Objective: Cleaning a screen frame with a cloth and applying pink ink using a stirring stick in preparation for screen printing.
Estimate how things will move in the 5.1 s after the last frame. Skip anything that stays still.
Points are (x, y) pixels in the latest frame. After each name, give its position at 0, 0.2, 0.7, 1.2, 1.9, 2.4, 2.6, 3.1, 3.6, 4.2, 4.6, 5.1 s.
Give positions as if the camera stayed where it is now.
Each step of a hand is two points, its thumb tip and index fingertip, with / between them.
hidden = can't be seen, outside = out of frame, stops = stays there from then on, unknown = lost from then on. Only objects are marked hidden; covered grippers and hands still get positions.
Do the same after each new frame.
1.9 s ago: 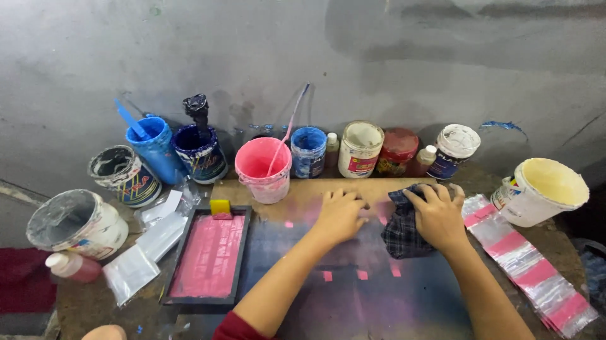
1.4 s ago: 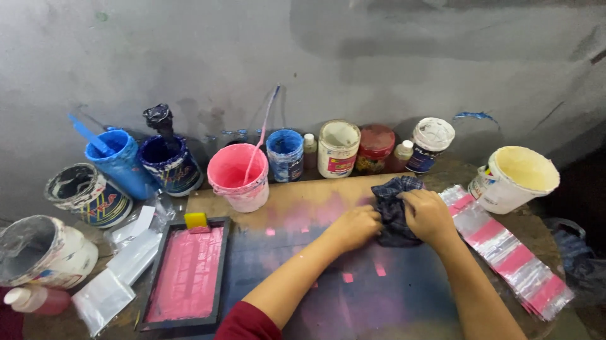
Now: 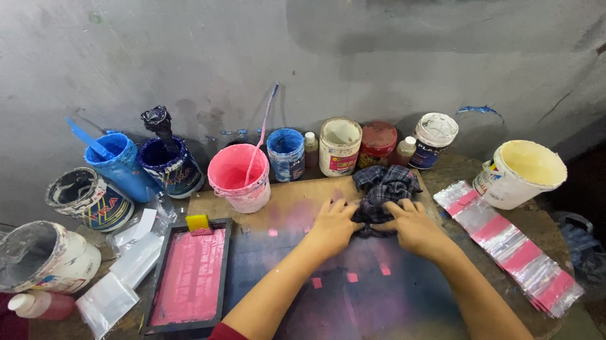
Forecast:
dark plaid cloth: (383, 194) (384, 188) (382, 194) (383, 185) (384, 186) (383, 190) (383, 183) (382, 186) (382, 191) (383, 194) (373, 191) (369, 196)
left hand: (351, 229)/(362, 227) (350, 221)/(361, 215) (349, 226)/(358, 224) (347, 217)/(357, 210) (351, 219)/(363, 214) (352, 231)/(363, 231) (350, 222)/(362, 212) (355, 227)/(370, 219) (350, 229)/(362, 227) (340, 234)/(346, 237) (317, 226)/(329, 218) (320, 238)/(335, 238)
right hand: (401, 227)/(378, 233) (393, 220)/(374, 220) (399, 228)/(380, 235) (391, 217)/(373, 217) (400, 220)/(377, 219) (400, 231)/(376, 233) (395, 219)/(372, 212) (402, 220)/(378, 219) (398, 224)/(373, 229) (391, 232)/(363, 236) (364, 223)/(341, 222) (379, 228)/(352, 240)

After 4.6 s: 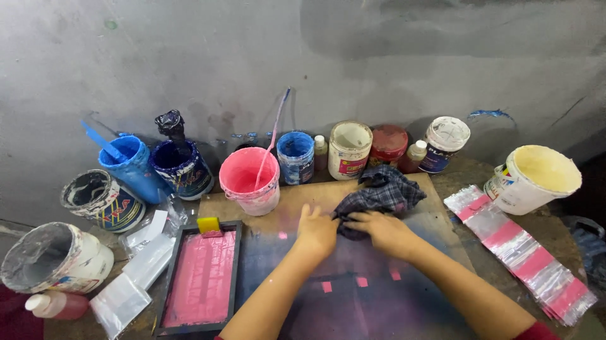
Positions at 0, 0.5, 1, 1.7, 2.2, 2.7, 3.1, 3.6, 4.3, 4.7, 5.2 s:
dark plaid cloth: (381, 196) (377, 201) (377, 193) (378, 197) (380, 195) (384, 200) (384, 198) (384, 194) (369, 208) stops
left hand: (325, 231)/(337, 222) (328, 243)/(342, 243) (331, 232)/(342, 227) (332, 239)/(343, 238) (333, 235)/(346, 222) (337, 244)/(343, 228) (337, 243)/(345, 231) (334, 227)/(347, 215) (303, 252)/(308, 244) (299, 234)/(306, 225) (305, 245)/(313, 236)
right hand: (372, 229)/(348, 227) (387, 234)/(360, 245) (376, 225)/(354, 234) (385, 226)/(363, 238) (373, 230)/(351, 221) (366, 240)/(352, 231) (369, 239)/(354, 232) (371, 223)/(356, 216) (339, 246)/(316, 236) (332, 229)/(316, 223) (336, 239)/(323, 235)

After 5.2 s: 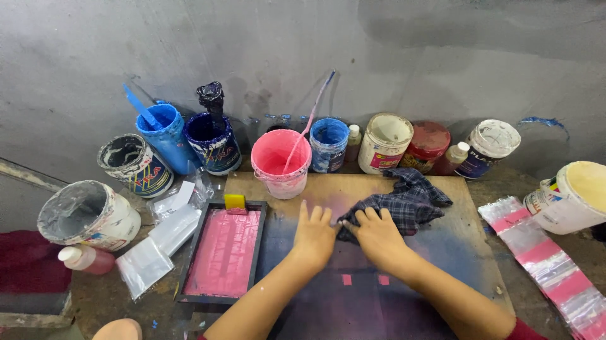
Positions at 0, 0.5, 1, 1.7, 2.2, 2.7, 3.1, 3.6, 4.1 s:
dark plaid cloth: (399, 205) (398, 206) (397, 203) (394, 208) (384, 215) (368, 210) stops
left hand: (330, 235)/(338, 226) (327, 240)/(339, 232) (324, 232)/(334, 210) (325, 235)/(336, 226) (314, 248)/(318, 245) (290, 220)/(291, 217) (303, 244)/(300, 235) (291, 220)/(297, 215) (293, 237)/(294, 234)
right hand: (362, 233)/(348, 227) (363, 239)/(347, 234) (364, 228)/(340, 209) (366, 245)/(347, 227) (353, 261)/(331, 246) (324, 229)/(306, 217) (331, 255)/(309, 234) (324, 227)/(306, 214) (327, 245)/(310, 236)

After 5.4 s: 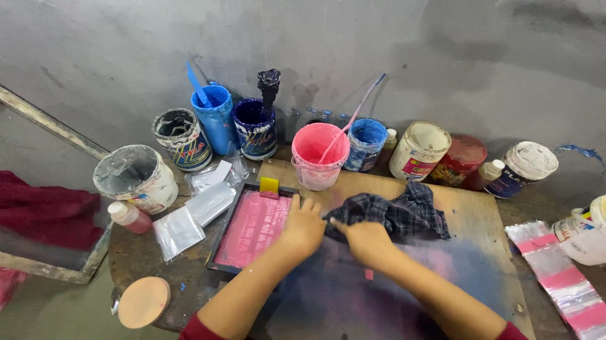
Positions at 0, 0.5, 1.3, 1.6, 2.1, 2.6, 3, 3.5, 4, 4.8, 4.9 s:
dark plaid cloth: (391, 213) (387, 225) (393, 209) (393, 209) (395, 234) (396, 226) (398, 229) (400, 234) (404, 216) (399, 227) (398, 222)
left hand: (322, 226)/(321, 224) (328, 253)/(326, 251) (320, 221)/(328, 214) (322, 216)/(326, 210) (349, 292)/(371, 284) (354, 277)/(359, 274) (355, 272)/(369, 277) (349, 289)/(366, 303) (349, 254)/(361, 244) (352, 285)/(368, 283) (354, 276)/(367, 267)
right hand: (351, 240)/(332, 220) (353, 266)/(338, 253) (354, 220)/(344, 215) (359, 222)/(345, 214) (414, 296)/(373, 284) (402, 288)/(368, 275) (410, 275)/(368, 273) (427, 294)/(375, 296) (407, 256)/(385, 251) (398, 285)/(375, 286) (398, 276)/(375, 268)

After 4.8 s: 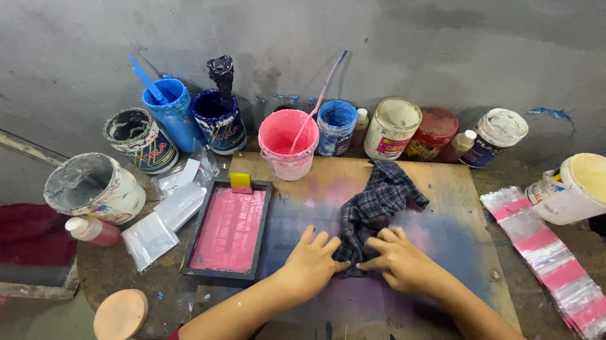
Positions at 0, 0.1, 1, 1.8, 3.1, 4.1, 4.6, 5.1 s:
dark plaid cloth: (376, 207) (375, 202) (376, 203) (379, 198) (387, 206) (392, 209) (396, 202) (395, 204)
left hand: (333, 270)/(349, 265) (335, 260)/(348, 249) (331, 263)/(341, 245) (331, 252)/(338, 237) (371, 274)/(382, 263) (356, 241)/(368, 236) (370, 244)/(375, 245) (364, 257)/(375, 251)
right hand: (378, 265)/(356, 268) (379, 256)/(355, 250) (382, 260)/(350, 255) (382, 247)/(351, 241) (419, 268)/(388, 267) (398, 265)/(397, 249) (423, 250)/(419, 250) (414, 274)/(394, 254)

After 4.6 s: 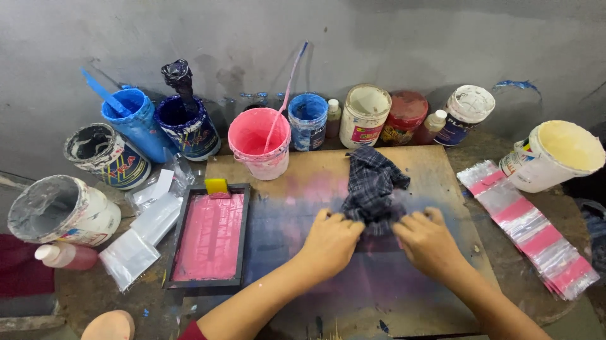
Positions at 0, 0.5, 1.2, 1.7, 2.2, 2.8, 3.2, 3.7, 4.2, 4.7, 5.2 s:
dark plaid cloth: (372, 191) (372, 193) (375, 199) (375, 207) (376, 190) (375, 200) (373, 204) (379, 196) (391, 192) (393, 202) (391, 185)
left hand: (350, 236)/(355, 236) (346, 249)/(356, 242) (351, 253)/(360, 239) (354, 268)/(356, 259) (349, 243)/(356, 225) (352, 254)/(353, 243) (356, 264)/(360, 250) (364, 261)/(368, 234) (392, 250)/(396, 227) (392, 275)/(396, 251) (383, 242)/(386, 222)
right hand: (404, 234)/(399, 235) (398, 259)/(377, 242) (400, 256)/(373, 243) (397, 281)/(370, 264) (389, 244)/(367, 231) (399, 265)/(373, 247) (401, 277)/(374, 256) (392, 266)/(375, 241) (428, 259)/(404, 233) (428, 274)/(406, 254) (418, 242)/(397, 226)

